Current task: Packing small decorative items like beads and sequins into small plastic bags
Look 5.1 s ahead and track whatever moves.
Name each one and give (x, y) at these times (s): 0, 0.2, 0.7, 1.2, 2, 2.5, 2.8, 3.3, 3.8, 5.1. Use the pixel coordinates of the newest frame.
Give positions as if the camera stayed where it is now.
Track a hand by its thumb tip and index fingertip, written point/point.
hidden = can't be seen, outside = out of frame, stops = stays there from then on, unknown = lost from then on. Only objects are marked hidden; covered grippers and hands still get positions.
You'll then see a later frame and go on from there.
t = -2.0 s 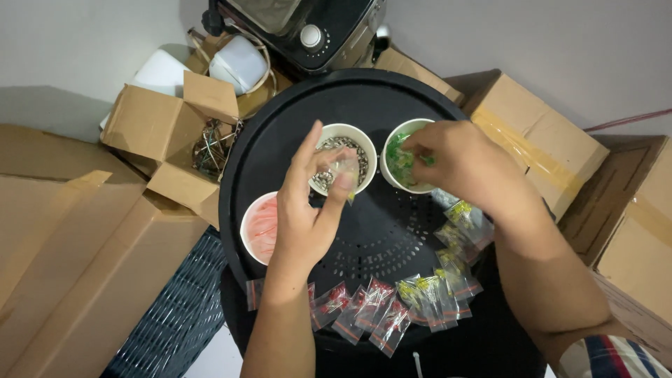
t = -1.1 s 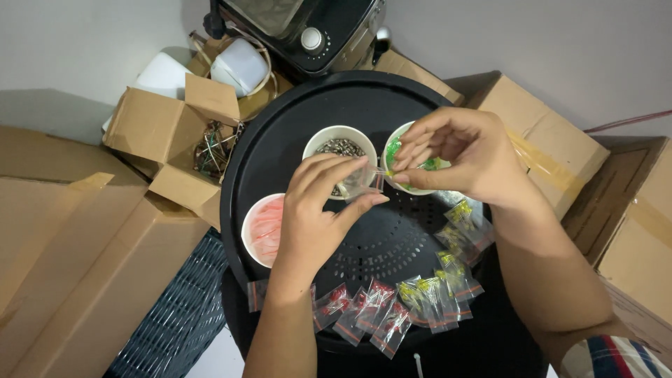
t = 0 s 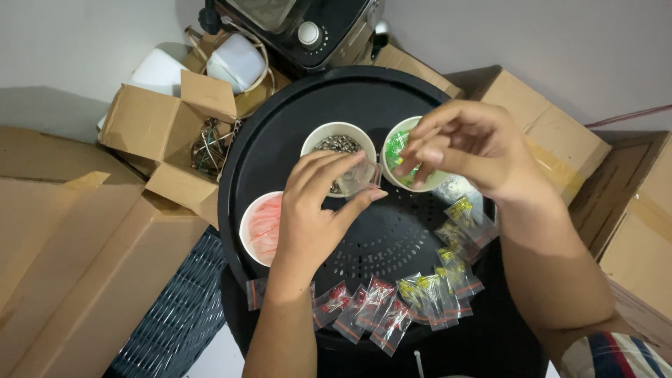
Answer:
right hand: (423, 154)/(416, 135) (411, 140)/(411, 127) (416, 162)/(403, 156) (412, 161)/(400, 141) (410, 163)/(405, 116) (415, 144)/(408, 133) (421, 142)/(416, 130) (413, 143)/(433, 135) (400, 156)/(422, 146) (398, 160)/(414, 133)

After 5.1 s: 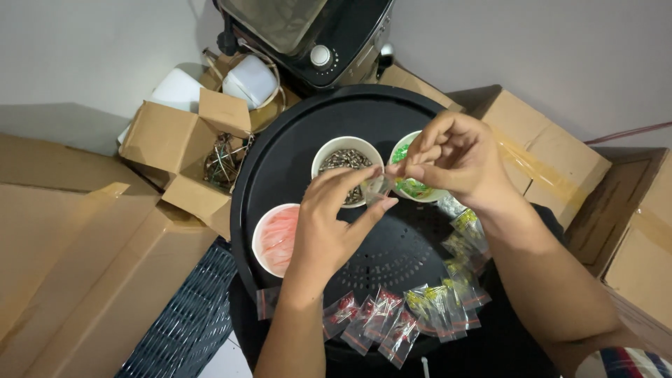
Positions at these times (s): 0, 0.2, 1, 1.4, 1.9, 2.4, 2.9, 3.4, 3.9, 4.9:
yellow LED: hidden hidden hidden hidden hidden hidden hidden (415, 142) (415, 147) (384, 180)
left hand: (392, 200)/(375, 167) (391, 201)/(373, 170) (393, 200)/(379, 164) (394, 199)/(375, 160) (391, 197)/(374, 166) (392, 199)/(377, 168) (366, 188)/(360, 147) (350, 184)/(354, 149) (352, 183)/(358, 148) (396, 202)/(373, 167)
right hand: (405, 172)/(420, 147) (405, 173)/(421, 149) (404, 170)/(425, 140) (413, 151)/(420, 134) (407, 171)/(404, 163) (408, 184)/(399, 165) (419, 155)/(413, 138) (425, 134)/(430, 120) (427, 137)/(433, 125) (391, 183)/(396, 175)

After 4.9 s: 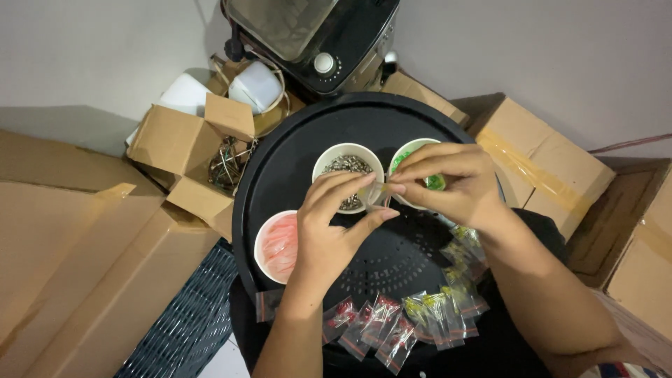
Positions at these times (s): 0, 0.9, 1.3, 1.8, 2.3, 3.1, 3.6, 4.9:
left hand: (393, 209)/(372, 175) (385, 200)/(362, 161) (387, 200)/(360, 159) (391, 201)/(363, 160) (392, 202)/(365, 162) (393, 203)/(366, 159) (393, 203)/(367, 161) (389, 201)/(371, 164)
right hand: (388, 190)/(394, 182) (417, 187)/(412, 184) (416, 182)/(401, 164) (413, 183)/(403, 166) (415, 185)/(404, 164) (416, 193)/(415, 169) (416, 193)/(415, 169) (431, 155)/(428, 134)

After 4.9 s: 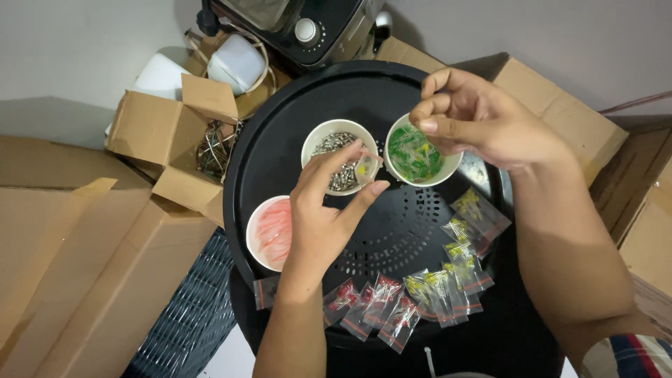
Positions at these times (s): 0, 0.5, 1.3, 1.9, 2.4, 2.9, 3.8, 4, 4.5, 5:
yellow LED: hidden hidden hidden hidden hidden (430, 114) (389, 155) (379, 160) (367, 163) hidden
left hand: (382, 181)/(361, 142) (391, 192)/(367, 150) (379, 181)/(355, 148) (376, 180)/(354, 149) (383, 179)/(357, 143) (381, 180)/(355, 144) (385, 182)/(360, 147) (384, 182)/(359, 148) (382, 183)/(358, 146) (383, 180)/(345, 136)
right hand: (427, 127)/(423, 104) (398, 145)/(408, 124) (413, 108)/(432, 104) (443, 146)/(440, 151) (430, 154)/(429, 146) (427, 126)/(412, 121) (389, 165)/(389, 149) (389, 166)/(387, 151) (394, 165)/(387, 148) (408, 140)/(405, 126)

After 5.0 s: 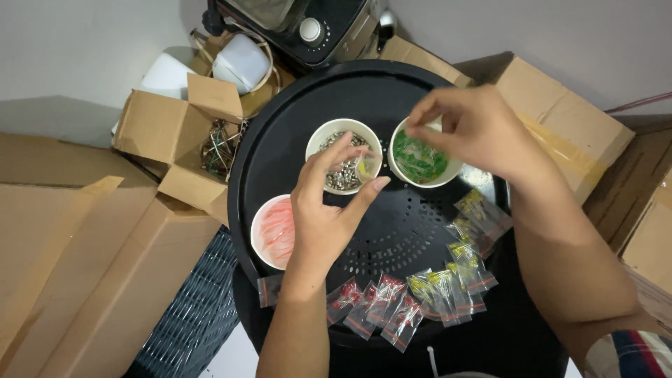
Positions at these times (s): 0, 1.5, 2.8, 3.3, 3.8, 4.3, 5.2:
right hand: (412, 138)/(410, 124) (421, 149)/(408, 138) (410, 160)/(408, 143) (409, 159)/(409, 144) (430, 139)/(433, 129) (411, 139)/(421, 128) (430, 138)/(424, 144)

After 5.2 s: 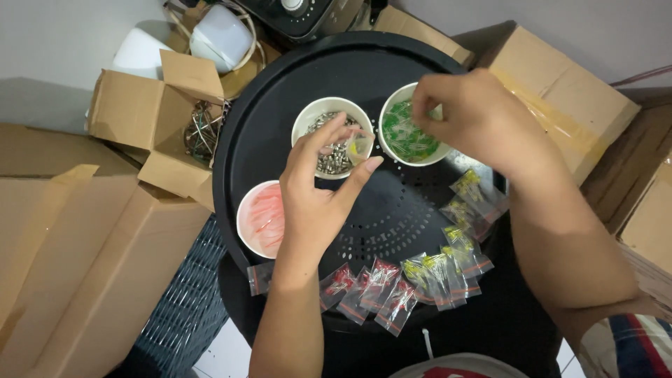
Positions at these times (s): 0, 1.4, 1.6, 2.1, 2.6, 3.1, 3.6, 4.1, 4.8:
right hand: (427, 117)/(420, 123) (413, 106)/(416, 115) (410, 133)/(405, 135) (409, 132)/(402, 132) (407, 135)/(400, 133) (425, 132)/(407, 132) (420, 131)/(414, 136) (411, 133)/(406, 127) (407, 145)/(403, 128)

